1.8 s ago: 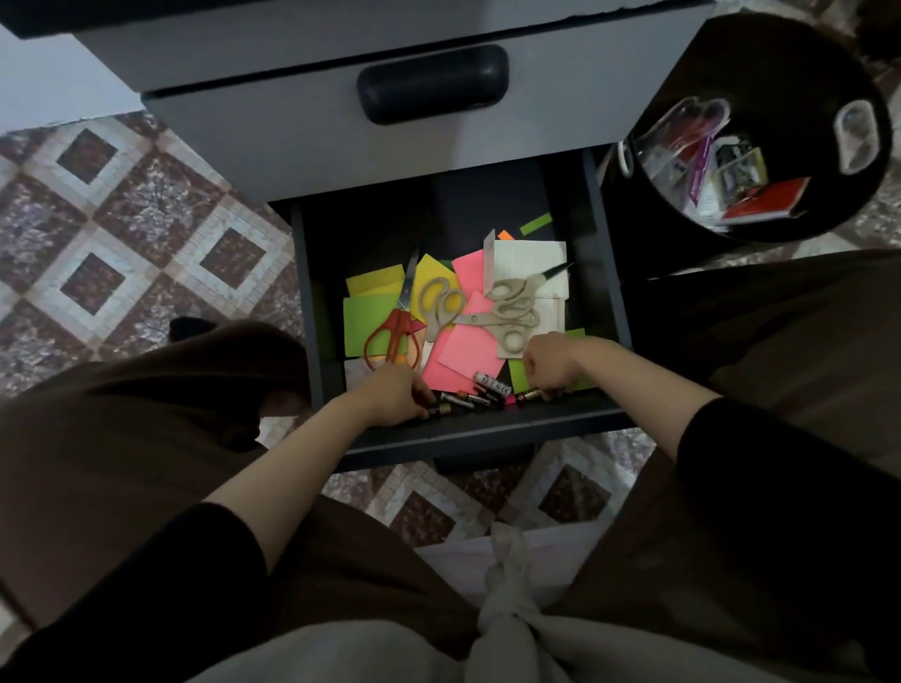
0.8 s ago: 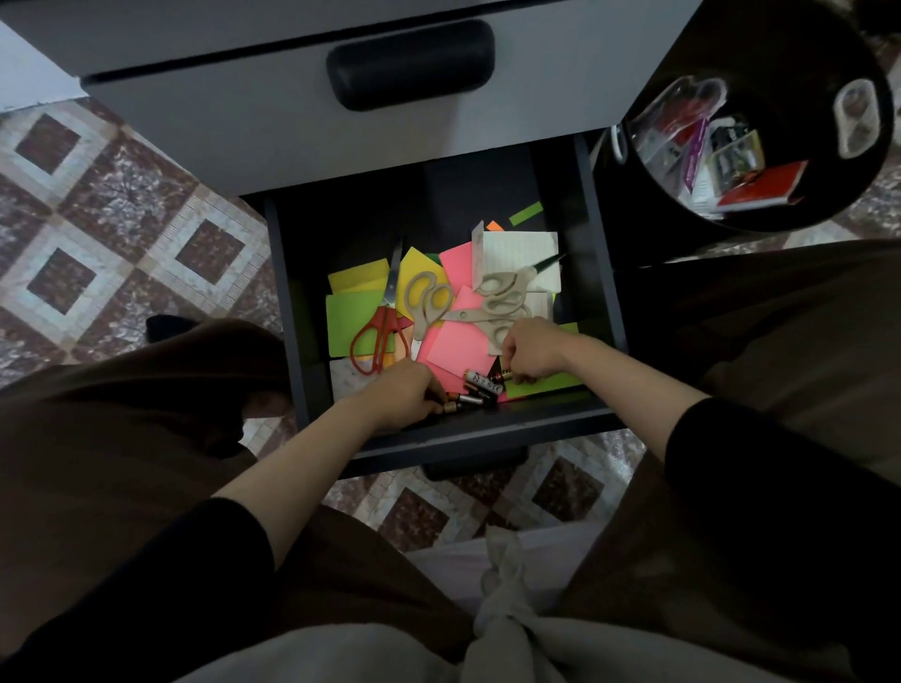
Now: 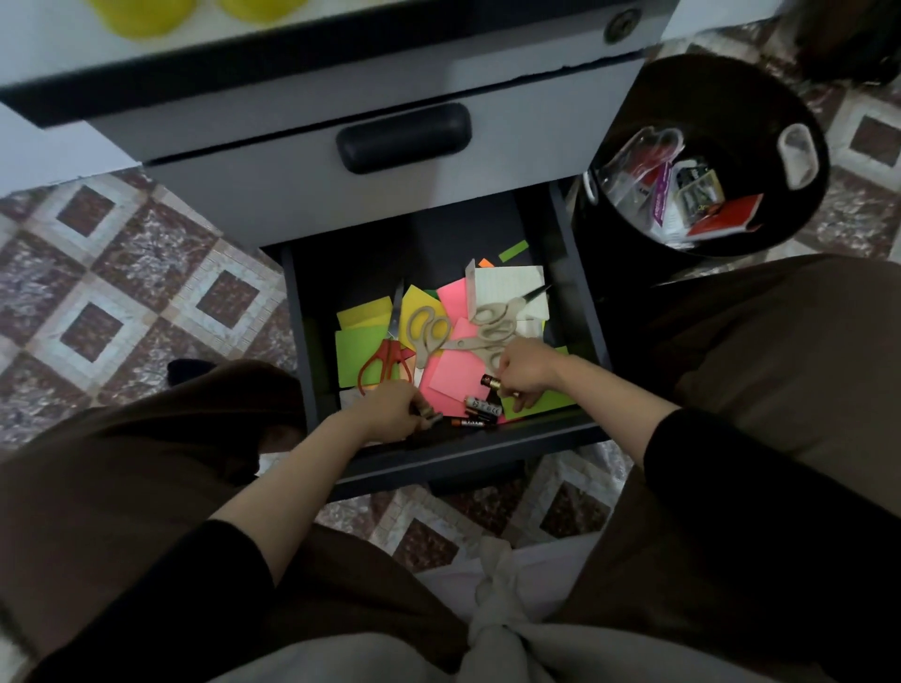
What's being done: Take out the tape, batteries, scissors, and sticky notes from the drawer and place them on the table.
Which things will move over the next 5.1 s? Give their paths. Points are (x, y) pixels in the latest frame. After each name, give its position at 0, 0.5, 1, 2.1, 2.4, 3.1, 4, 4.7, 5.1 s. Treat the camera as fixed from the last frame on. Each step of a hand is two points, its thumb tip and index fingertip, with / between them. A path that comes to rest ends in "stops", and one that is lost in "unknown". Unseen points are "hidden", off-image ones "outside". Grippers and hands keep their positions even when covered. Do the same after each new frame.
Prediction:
bunch of dark and gold batteries: (427, 417) (386, 361) (373, 311) outside outside outside outside stops
gold and black battery: (494, 383) (501, 304) (496, 269) outside outside outside outside stops
left hand: (429, 420)/(424, 416) (390, 374)/(386, 376) (383, 319)/(376, 314) outside outside outside outside (392, 328)/(400, 334) (429, 382)/(430, 383)
right hand: (501, 388)/(504, 392) (507, 317)/(490, 290) (501, 281)/(481, 247) outside outside outside outside (450, 321)/(447, 325) (484, 379)/(481, 378)

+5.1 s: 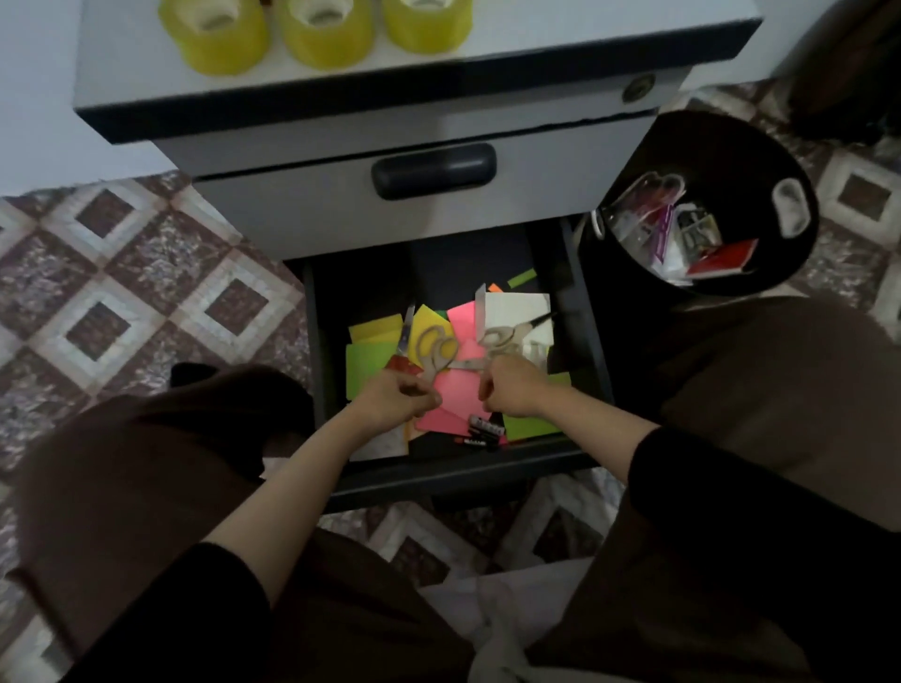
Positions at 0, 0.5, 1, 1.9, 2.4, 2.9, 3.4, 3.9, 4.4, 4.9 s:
white battery: (486, 425) (480, 417) (495, 383) (488, 380) (482, 383) (469, 359) (444, 238) outside outside outside
pair of black batteries: (476, 439) (476, 439) (486, 438) (456, 449) (456, 444) (432, 355) (388, 217) outside outside outside
left hand: (437, 400)/(438, 401) (452, 426)/(456, 418) (478, 431)/(487, 421) (445, 447)/(445, 438) (446, 442)/(431, 436) (424, 374)/(427, 379) (384, 245)/(391, 245) outside outside outside
right hand: (490, 399)/(486, 399) (472, 406)/(484, 394) (497, 391)/(505, 392) (491, 392)/(499, 387) (481, 390)/(482, 383) (470, 364)/(456, 341) (442, 246)/(426, 207) outside outside outside

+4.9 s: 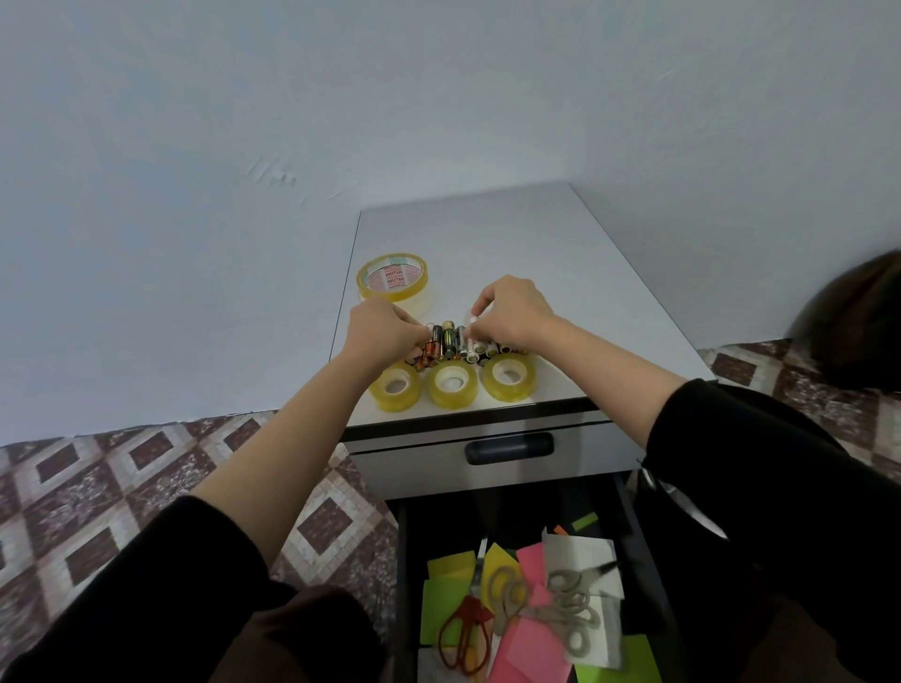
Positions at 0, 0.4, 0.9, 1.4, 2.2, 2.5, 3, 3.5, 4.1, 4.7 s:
white battery: (474, 341) (495, 338) stops
left hand: (426, 331)/(424, 335) (428, 334)/(425, 337) (420, 330)/(420, 333) (419, 362)/(412, 333) (432, 348)/(431, 323) (421, 334)/(425, 315) (351, 338)/(371, 324) (380, 340)/(386, 332) (486, 485)/(496, 476) (465, 618)/(451, 597)
right hand: (463, 330)/(472, 317) (484, 323)/(476, 314) (522, 314)/(510, 314) (519, 337)/(519, 347) (551, 326)/(538, 334) (550, 327)/(543, 334) (560, 333)/(547, 337) (558, 333)/(547, 337) (561, 452)/(555, 460) (573, 581)/(565, 584)

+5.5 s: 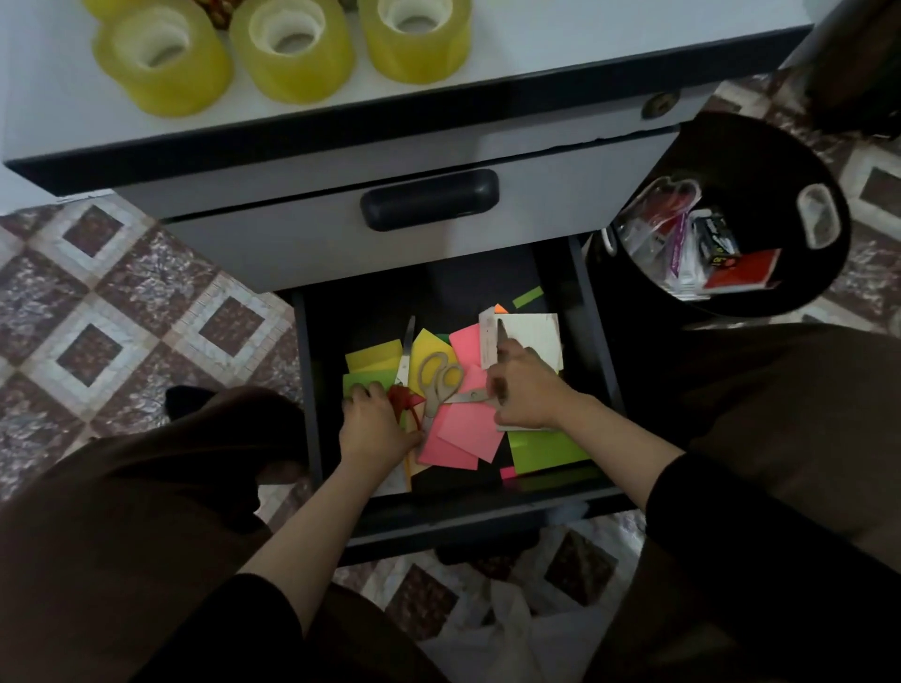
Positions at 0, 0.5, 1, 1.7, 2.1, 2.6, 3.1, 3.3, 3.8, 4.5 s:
red-handled scissors: (403, 391) (401, 396) (381, 376) (374, 341) outside outside outside outside outside outside
small cream-handled scissors: (505, 355) (503, 370) (502, 354) (492, 346) outside outside outside outside outside outside
left hand: (423, 429)/(377, 392) (425, 434)/(375, 401) (410, 406)/(374, 402) (379, 418)/(358, 357) (329, 175)/(254, 67) outside outside outside outside outside
right hand: (497, 410)/(491, 396) (490, 401)/(526, 361) (477, 383)/(509, 354) (479, 406)/(486, 353) (482, 101)/outside outside outside outside outside outside

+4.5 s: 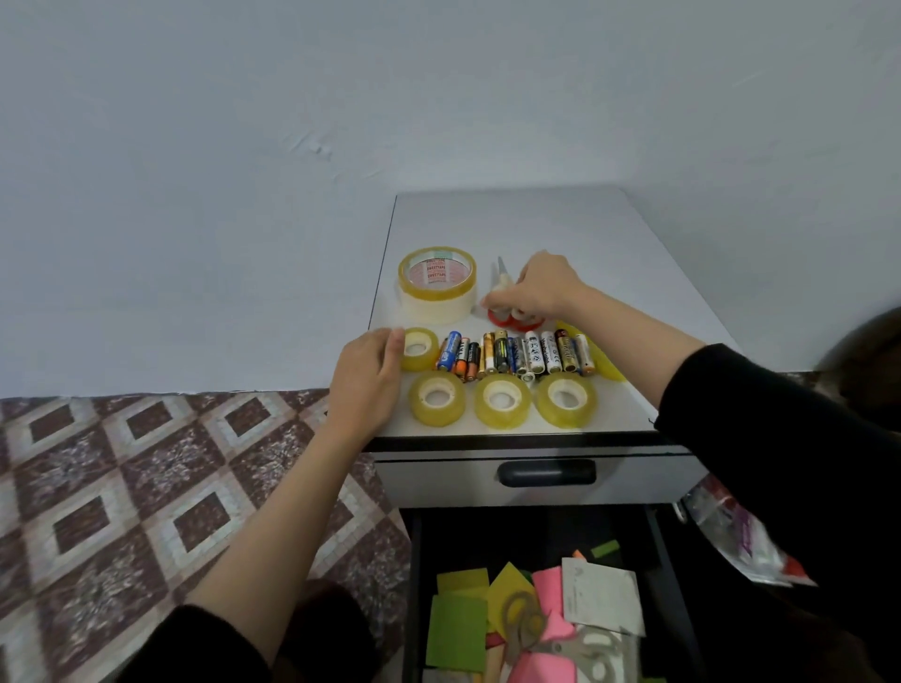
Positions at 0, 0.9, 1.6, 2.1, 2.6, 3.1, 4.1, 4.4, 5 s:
small cream-handled scissors: (503, 290) (488, 306) stops
cream-handled scissors: (520, 625) (520, 625) (520, 625) (520, 625) (518, 627) (513, 632) (504, 636) (485, 652) (493, 567)
cream-handled scissors: (577, 649) (577, 649) (577, 649) (577, 649) (582, 646) (594, 620) (599, 611) (591, 633) (593, 590)
left hand: (393, 325)/(403, 358) (404, 367)/(379, 339) (477, 566)/(469, 548) (496, 649)/(487, 630) (510, 620)/(502, 606) (510, 616)/(510, 596) (497, 635)/(513, 589) (488, 677)/(470, 620) (507, 626)/(459, 614)
right hand: (481, 297)/(520, 306) (492, 291)/(519, 299) (548, 521)/(556, 540) (590, 645)/(586, 618) (600, 661)/(582, 614) (600, 660)/(612, 621) (579, 631)/(606, 639) (572, 653)/(592, 667) (580, 623)/(584, 601)

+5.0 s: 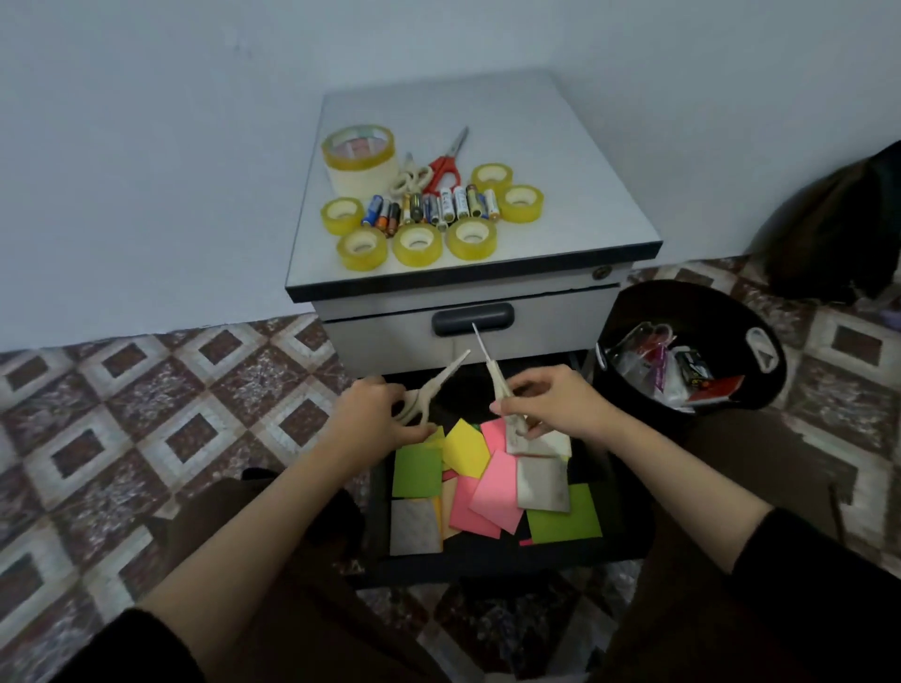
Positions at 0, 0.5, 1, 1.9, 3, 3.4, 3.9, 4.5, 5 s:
cream-handled scissors: (428, 390) (407, 207) (434, 126) (453, 171) stops
cream-handled scissors: (500, 383) (498, 195) (532, 119) (528, 113) (413, 155) (418, 160) stops
left hand: (438, 423)/(397, 417) (424, 241)/(362, 248) (455, 138)/(411, 136) (394, 101)/(386, 122) (322, 185)/(334, 213) (329, 199)/(332, 208) (320, 262)/(306, 236) (412, 456)/(406, 436) (433, 474)/(431, 461)
right hand: (490, 407)/(495, 395) (481, 222)/(497, 209) (510, 136)/(530, 152) (502, 129)/(527, 132) (382, 167)/(424, 144) (396, 137)/(437, 141) (447, 212)/(451, 224) (520, 403)/(510, 411) (537, 419)/(526, 417)

